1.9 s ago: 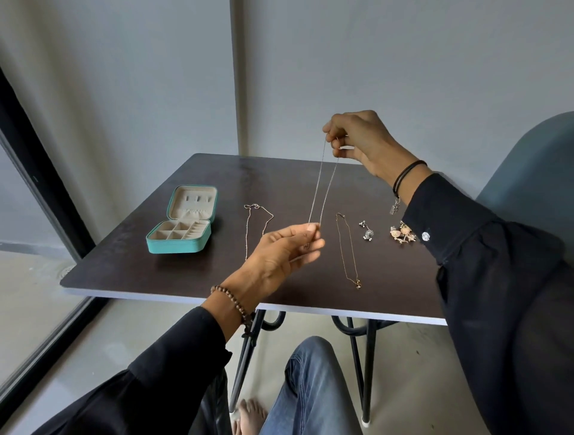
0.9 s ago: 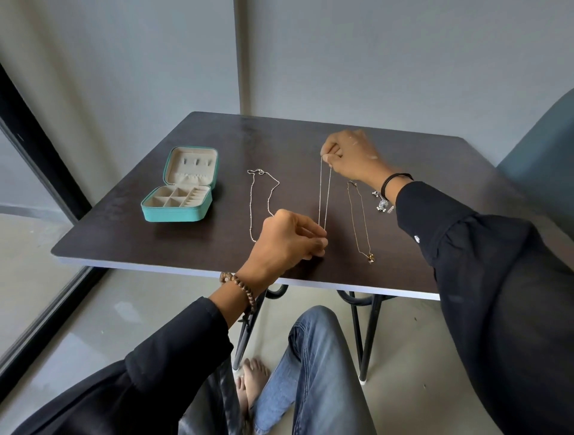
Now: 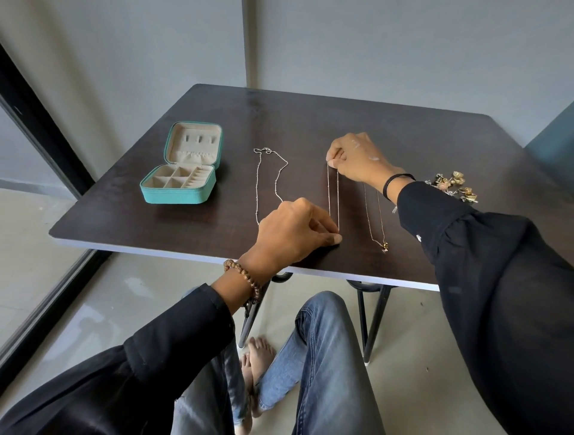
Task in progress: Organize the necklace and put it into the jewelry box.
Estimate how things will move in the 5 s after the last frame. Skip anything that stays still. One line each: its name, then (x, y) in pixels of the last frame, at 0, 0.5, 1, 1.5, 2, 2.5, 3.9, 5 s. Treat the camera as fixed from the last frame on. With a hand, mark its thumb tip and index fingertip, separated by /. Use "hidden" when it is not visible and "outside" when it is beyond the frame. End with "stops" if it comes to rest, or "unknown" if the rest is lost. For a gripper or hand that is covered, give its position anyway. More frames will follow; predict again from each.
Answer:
long silver necklace with oval pendant: (268, 183) (268, 183) (250, 181) (248, 182) (249, 154) (292, 93) (271, 90) (262, 132)
left hand: (341, 234)/(336, 229) (309, 206)/(305, 207) (266, 199)/(264, 193) (265, 199)/(264, 196) (286, 128)/(286, 133) (290, 188)/(291, 190) (268, 189)/(275, 189) (295, 223)/(291, 223)
right hand: (344, 161)/(332, 168) (310, 151)/(307, 151) (270, 144)/(279, 153) (271, 139)/(275, 147) (284, 67)/(282, 72) (333, 12)/(325, 23) (351, 12)/(341, 19) (320, 80)/(308, 81)

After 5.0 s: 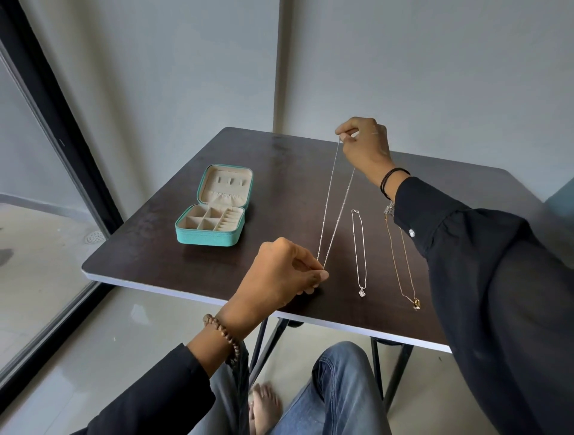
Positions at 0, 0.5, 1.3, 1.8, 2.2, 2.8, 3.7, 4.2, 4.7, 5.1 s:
long silver necklace with oval pendant: (335, 208) (325, 222) (320, 232) (318, 233) (318, 231) (323, 226) (307, 176) (314, 170) (326, 171) (302, 142)
left hand: (325, 273)/(321, 273) (328, 284)/(325, 278) (337, 289)/(330, 290) (336, 284)/(326, 288) (319, 238)/(320, 238) (329, 159)/(327, 172) (303, 73)/(302, 54) (312, 95)/(318, 90) (313, 97)/(344, 150) (279, 53)/(316, 74)
right hand: (350, 135)/(338, 135) (336, 155)/(320, 154) (323, 178)/(316, 181) (322, 185)/(313, 186) (326, 174)/(315, 169) (333, 150)/(329, 140) (308, 204)/(306, 212) (331, 130)/(320, 150) (342, 104)/(339, 125) (323, 149)/(313, 183)

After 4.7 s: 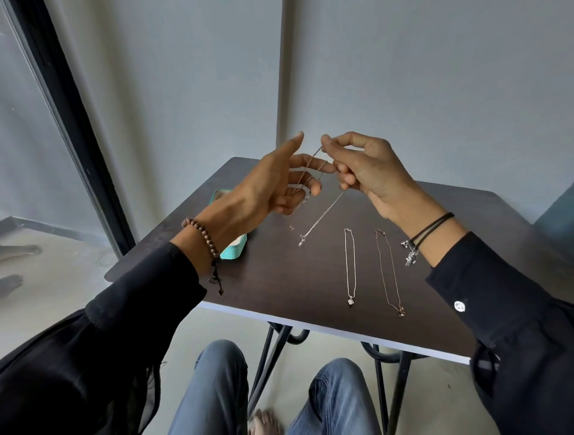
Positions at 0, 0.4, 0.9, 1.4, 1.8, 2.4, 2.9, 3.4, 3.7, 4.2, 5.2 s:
long silver necklace with oval pendant: (313, 191) (293, 168) (293, 187) (310, 183) (306, 182) (315, 186) (319, 189) (313, 194) (300, 199) (268, 202) (247, 196)
teal jewelry box: (232, 239) (232, 239) (232, 239) (232, 239) (232, 239) (232, 239) (232, 239) (232, 239) (232, 239) (232, 239) (247, 230)
left hand: (299, 134)/(327, 174) (272, 103)/(303, 116) (284, 131)/(304, 148) (306, 140)/(328, 178) (307, 137)/(326, 167) (297, 157)/(297, 181) (304, 156)/(310, 205) (288, 140)/(297, 189) (282, 161)/(298, 201) (228, 180)/(234, 187) (235, 204)/(242, 211)
right hand: (323, 138)/(323, 154) (311, 174)/(303, 201) (297, 178)/(291, 193) (317, 151)/(324, 173) (312, 148)/(292, 172) (334, 140)/(325, 161) (341, 137)/(339, 161) (316, 158)/(307, 197) (307, 180)/(306, 193) (265, 171)/(265, 182) (245, 173)/(243, 179)

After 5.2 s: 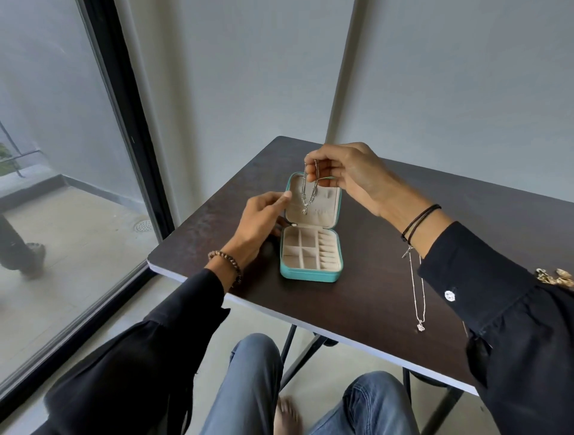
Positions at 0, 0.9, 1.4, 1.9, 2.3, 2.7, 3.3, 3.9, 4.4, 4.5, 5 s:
long silver necklace with oval pendant: (309, 187) (303, 200) (304, 205) stops
right hand: (311, 158)/(306, 165) (307, 179)/(308, 183) (319, 194)/(317, 193) (317, 191)/(318, 192) (315, 194)/(311, 191) (307, 199)/(304, 186) (307, 198)/(295, 178) (303, 200)/(299, 187) (301, 193)/(296, 180) (300, 194)/(296, 179) (311, 227)/(308, 217)

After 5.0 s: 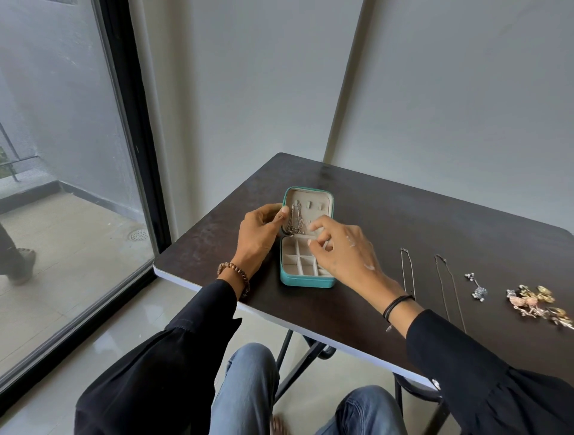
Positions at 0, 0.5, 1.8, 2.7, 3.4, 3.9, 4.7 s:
short silver necklace with small diamond-shaped pendant: (408, 276) (408, 276) (411, 294) (445, 250) (467, 179) (455, 194) (445, 221)
left hand: (287, 207)/(289, 207) (284, 215)/(287, 206) (402, 252)/(396, 245) (445, 187)/(435, 212) (444, 106)/(446, 103) (427, 149)/(424, 131) (424, 155)/(432, 190)
right hand: (311, 239)/(309, 229) (316, 239)/(316, 233) (407, 250)/(405, 246) (450, 193)/(444, 198) (427, 222)/(421, 220) (434, 200)/(427, 202) (435, 183)/(432, 187)

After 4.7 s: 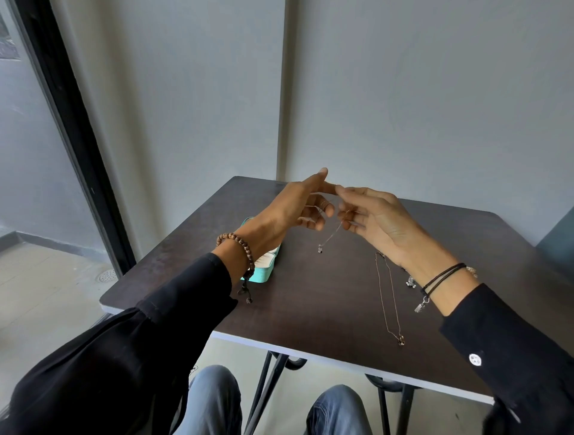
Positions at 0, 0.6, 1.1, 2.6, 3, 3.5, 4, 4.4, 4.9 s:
short silver necklace with small diamond-shaped pendant: (330, 224) (335, 226) (330, 226) (281, 216) (266, 223) (259, 232) (257, 232) stops
teal jewelry box: (263, 257) (263, 257) (263, 257) (263, 257) (251, 251) stops
left hand: (324, 170)/(342, 197) (327, 181)/(321, 211) (324, 195)/(320, 218) (247, 204)/(253, 215) (241, 225)/(242, 236) (235, 228)/(240, 230) (232, 229)/(236, 225) stops
right hand: (337, 192)/(338, 195) (327, 197)/(322, 221) (345, 191)/(364, 230) (283, 191)/(281, 198) (268, 201)/(263, 208) (259, 210)/(258, 221) (262, 216)/(264, 218) stops

